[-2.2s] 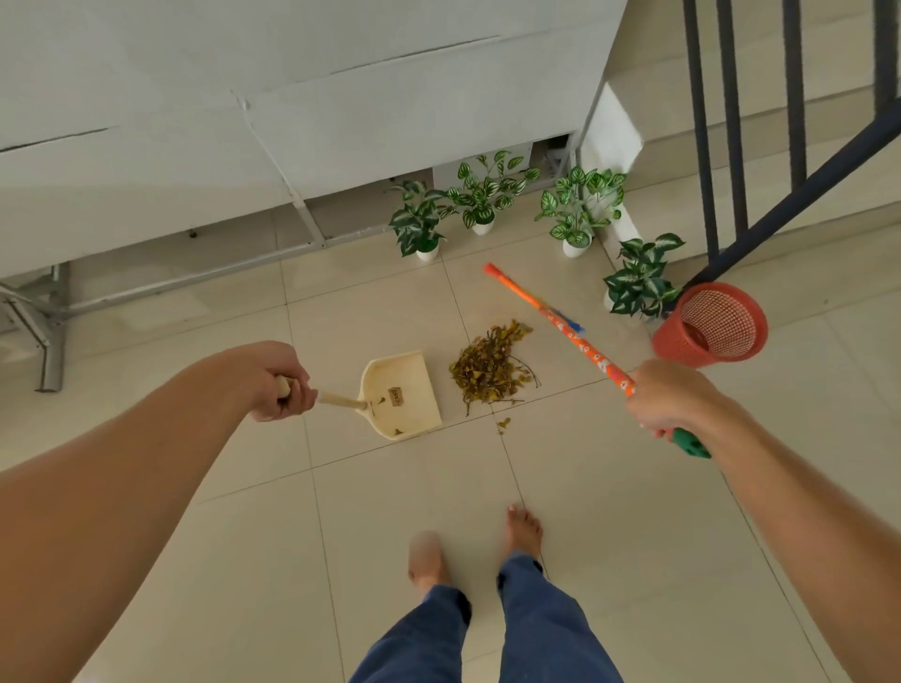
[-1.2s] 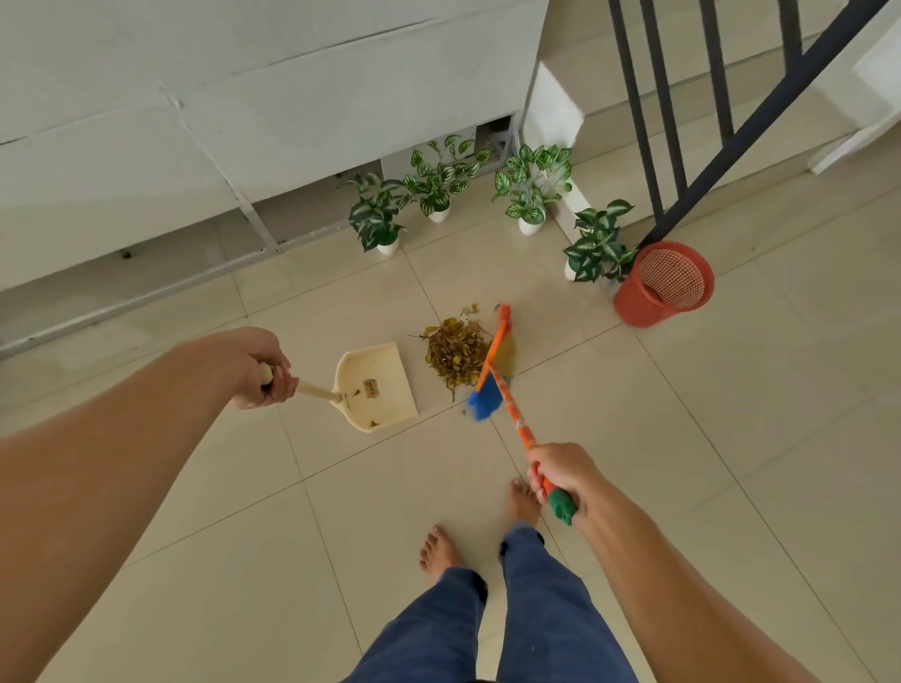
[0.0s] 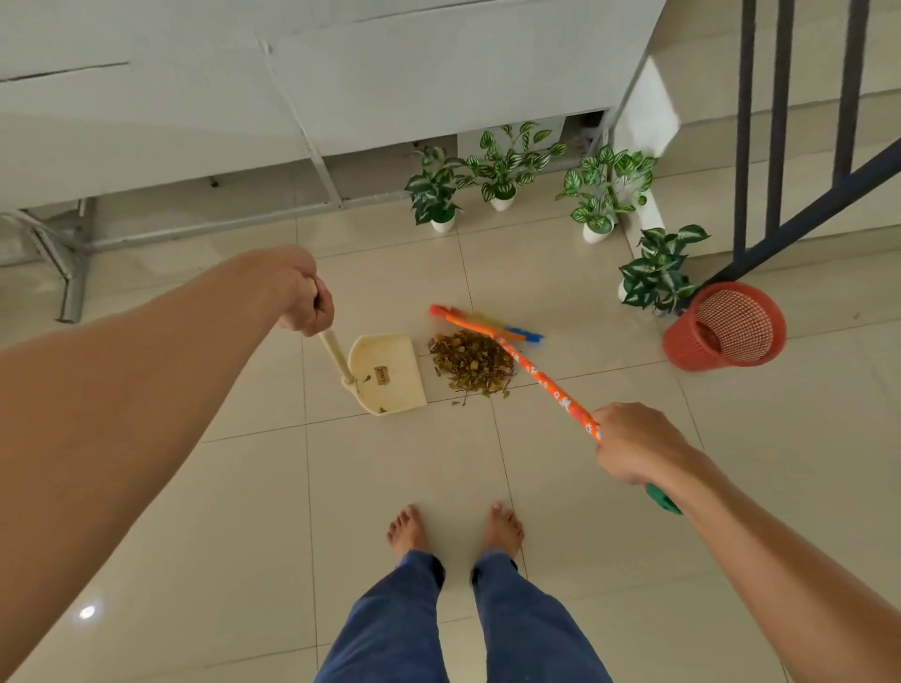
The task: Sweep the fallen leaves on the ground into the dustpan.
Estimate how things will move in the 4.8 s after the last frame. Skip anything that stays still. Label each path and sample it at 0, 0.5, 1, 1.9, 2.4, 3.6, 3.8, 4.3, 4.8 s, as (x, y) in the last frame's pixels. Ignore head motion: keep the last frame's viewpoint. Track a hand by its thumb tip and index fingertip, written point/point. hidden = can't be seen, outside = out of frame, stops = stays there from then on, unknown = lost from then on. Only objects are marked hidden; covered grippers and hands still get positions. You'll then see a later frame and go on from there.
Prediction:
orange-handled broom: (542, 379) (547, 384) (485, 410) (473, 421) (485, 440) (430, 412) (449, 414) (382, 404) (356, 400)
pile of dry brown leaves: (472, 362) (474, 360) (436, 370) (399, 379) (412, 386) (359, 376) (364, 372) (318, 361) (296, 364)
right hand: (613, 443)/(602, 440) (612, 454)/(600, 450) (550, 489)/(537, 485) (528, 514)/(514, 508) (521, 517)/(516, 504) (472, 504)/(469, 494) (478, 501)/(477, 499) (422, 494)/(421, 460) (394, 481)/(400, 446)

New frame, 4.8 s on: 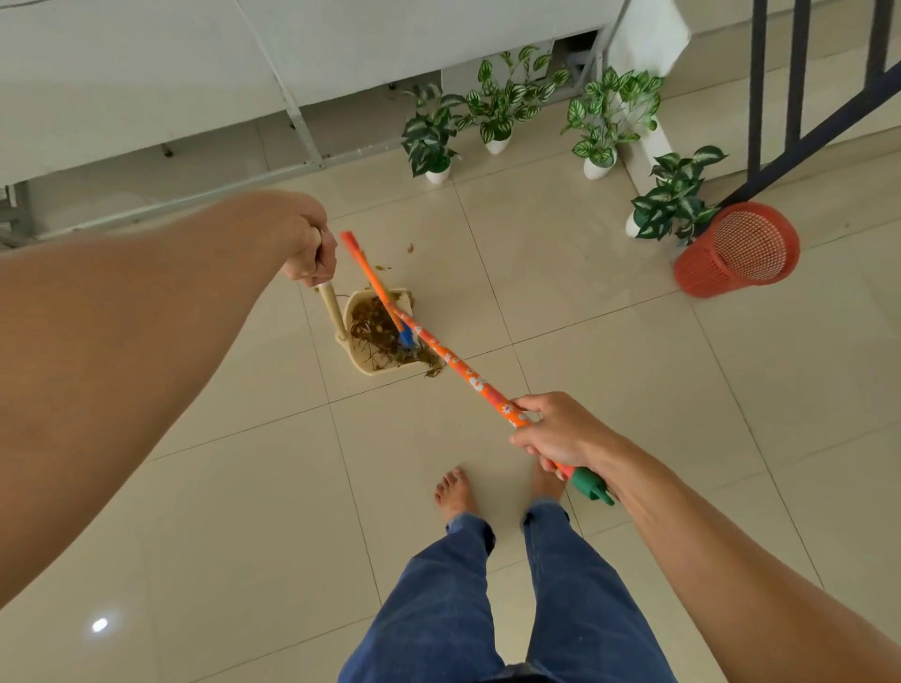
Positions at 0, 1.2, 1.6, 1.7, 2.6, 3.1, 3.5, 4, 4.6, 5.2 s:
orange-handled broom: (453, 362) (399, 252) (425, 269) (442, 262) (439, 254) (497, 273) (471, 295) (468, 300) (551, 294) (539, 318)
cream long-handled dustpan: hidden hidden (331, 377) (337, 380) (361, 380) (360, 394) (360, 406) (359, 421) (373, 403) hidden
pile of dry brown leaves: (381, 332) hidden (334, 370) (341, 374) (364, 374) (365, 390) (365, 402) (365, 418) (379, 400) hidden
right hand: (519, 439)/(506, 403) (455, 286)/(462, 296) (456, 282)/(448, 288) (482, 277)/(475, 285) (475, 269)/(461, 268) (538, 296)/(528, 294) (490, 312)/(474, 299) (494, 321)/(482, 311) (602, 321)/(607, 334) (600, 355)/(602, 361)

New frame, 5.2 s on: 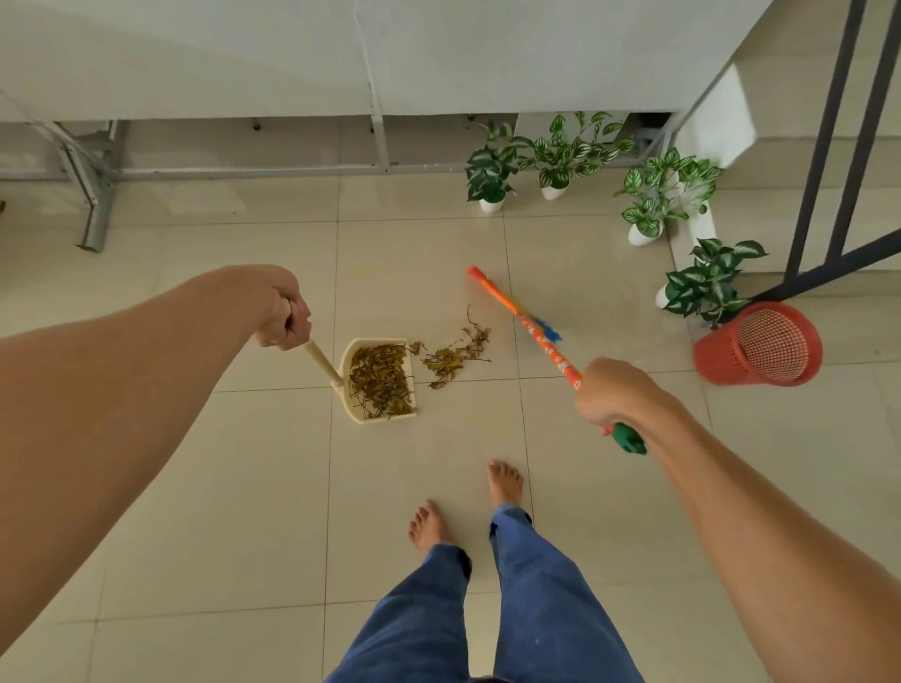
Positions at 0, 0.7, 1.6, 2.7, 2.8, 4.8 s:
orange-handled broom: (546, 346) (499, 391) (490, 398) (420, 349) (427, 337) (480, 454)
right hand: (593, 394)/(594, 400) (552, 440)/(554, 440) (522, 458)/(523, 457) (513, 413)/(501, 416) (519, 396)/(508, 399) (527, 514)/(524, 517)

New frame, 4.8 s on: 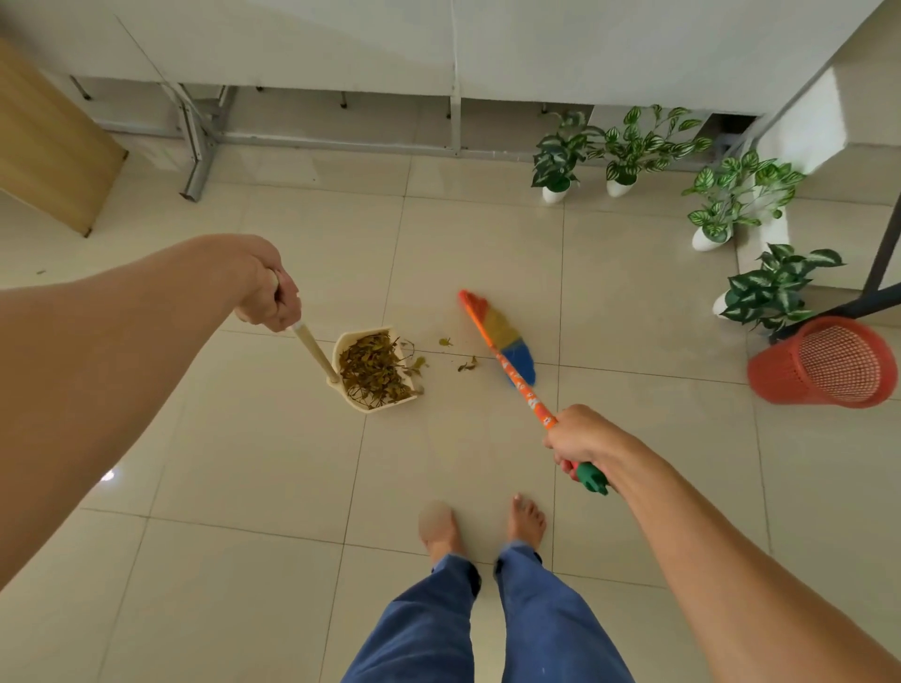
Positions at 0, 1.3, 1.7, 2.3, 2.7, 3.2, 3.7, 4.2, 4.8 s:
orange-handled broom: (518, 382) (369, 387) (358, 393) (400, 384) (486, 398) (519, 412) (522, 352) (599, 319) (532, 353)
cream long-handled dustpan: (373, 370) (301, 382) (306, 391) hidden hidden hidden hidden hidden (414, 378)
pile of dry brown leaves: (374, 369) (300, 384) (303, 394) hidden hidden hidden hidden hidden (416, 378)
left hand: (282, 294)/(291, 290) (228, 344)/(235, 329) (237, 356)/(231, 345) unknown
right hand: (556, 440)/(552, 445) (418, 442)/(413, 423) (417, 447)/(409, 433) (437, 402)/(443, 405) (539, 439)/(545, 439) (569, 457)/(559, 456) (541, 372)/(549, 371) (640, 365)/(636, 361) (615, 417)/(590, 396)

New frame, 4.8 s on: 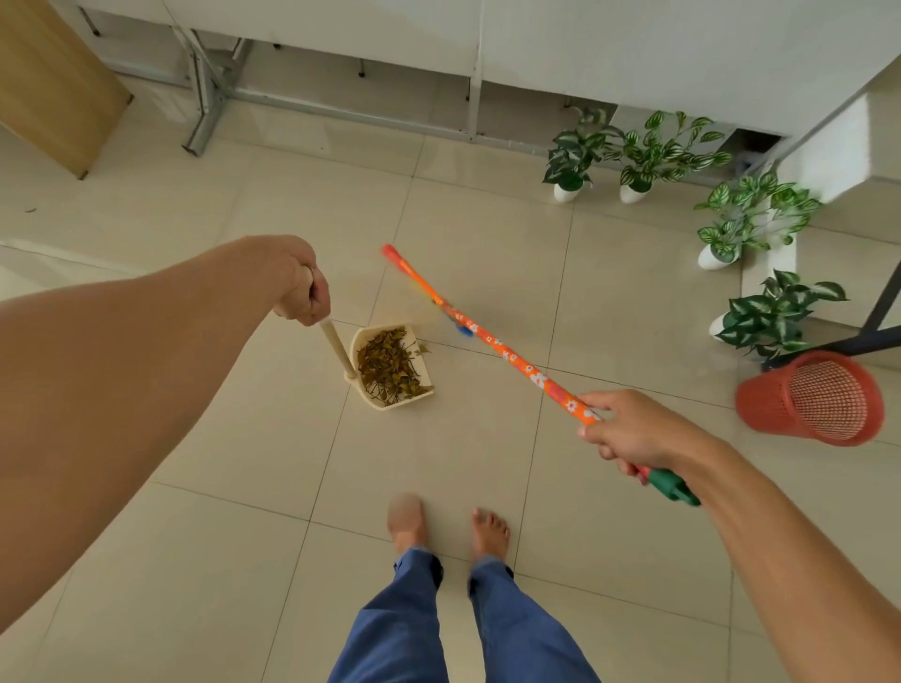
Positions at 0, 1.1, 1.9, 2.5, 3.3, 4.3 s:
orange-handled broom: (510, 355) (443, 370) (400, 394) (409, 395) (590, 348) (639, 326)
cream long-handled dustpan: (387, 366) (330, 399) (327, 405) (368, 375) (419, 337) (511, 292)
pile of dry brown leaves: (390, 366) (331, 399) (329, 406) (370, 375) (421, 335) (512, 292)
left hand: (310, 285)/(315, 274) (214, 331)/(223, 327) (234, 352)/(238, 339) unknown
right hand: (586, 431)/(564, 405) (497, 438)/(491, 438) (474, 469)/(464, 437) (464, 449)/(457, 441) (610, 430)/(600, 431) (664, 407)/(653, 413)

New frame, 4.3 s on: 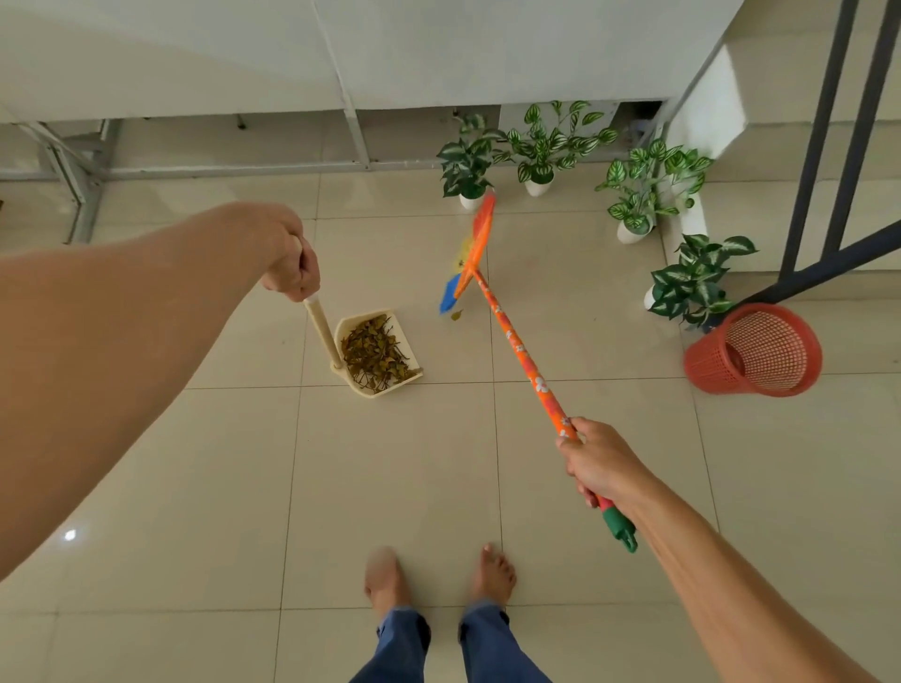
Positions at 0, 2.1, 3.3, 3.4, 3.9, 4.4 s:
orange-handled broom: (522, 353) (161, 361) (462, 326) (428, 341) (431, 332) (412, 335)
cream long-handled dustpan: (373, 353) (153, 430) (320, 365) (319, 361) (317, 356) (316, 371)
pile of dry brown leaves: (374, 353) (156, 428) (323, 365) (322, 361) (318, 355) (317, 370)
left hand: (298, 260)/(302, 249) (22, 452)/(38, 452) (246, 286)/(254, 275) (246, 282)/(253, 272) (229, 285)/(239, 276) (207, 331)/(210, 325)
right hand: (565, 438)/(557, 446) (209, 379)/(203, 390) (515, 400)/(504, 399) (488, 413)/(478, 411) (493, 397)/(481, 396) (477, 399)/(467, 401)

